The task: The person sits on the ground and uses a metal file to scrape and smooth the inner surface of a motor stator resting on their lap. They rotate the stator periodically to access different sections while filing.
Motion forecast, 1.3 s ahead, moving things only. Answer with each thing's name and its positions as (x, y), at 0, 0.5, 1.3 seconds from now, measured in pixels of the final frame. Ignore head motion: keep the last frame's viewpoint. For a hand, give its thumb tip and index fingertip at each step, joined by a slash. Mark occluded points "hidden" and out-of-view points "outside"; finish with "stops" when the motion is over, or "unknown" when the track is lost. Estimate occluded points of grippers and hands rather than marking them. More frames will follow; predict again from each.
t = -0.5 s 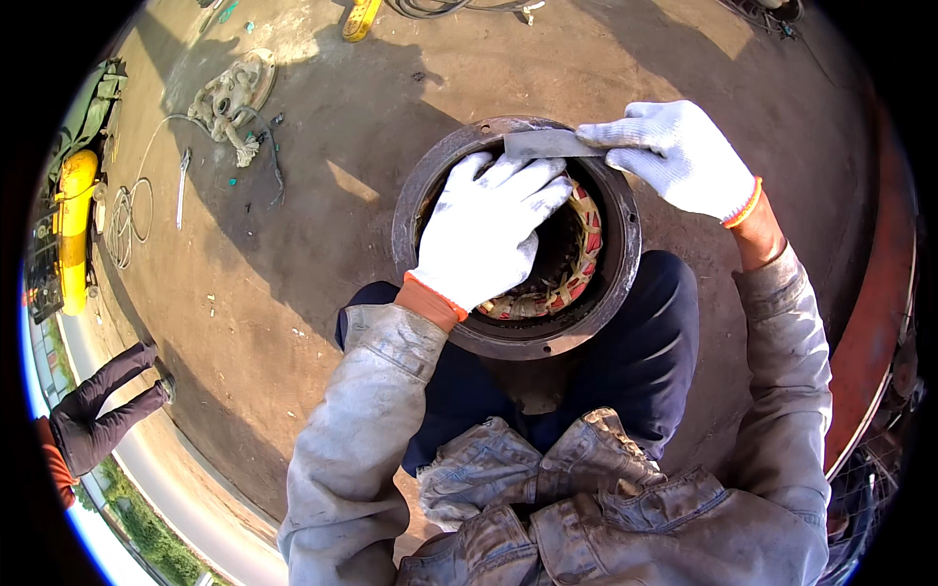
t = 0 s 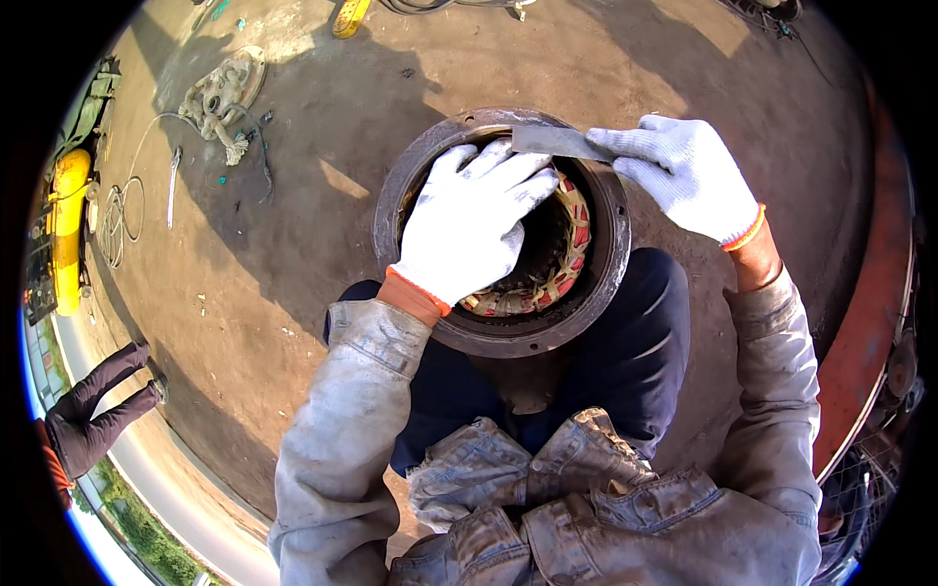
flat metal file: (561, 142) (506, 138) (583, 151)
right hand: (617, 159)/(596, 133) (568, 128)/(545, 118) (634, 187)/(621, 151)

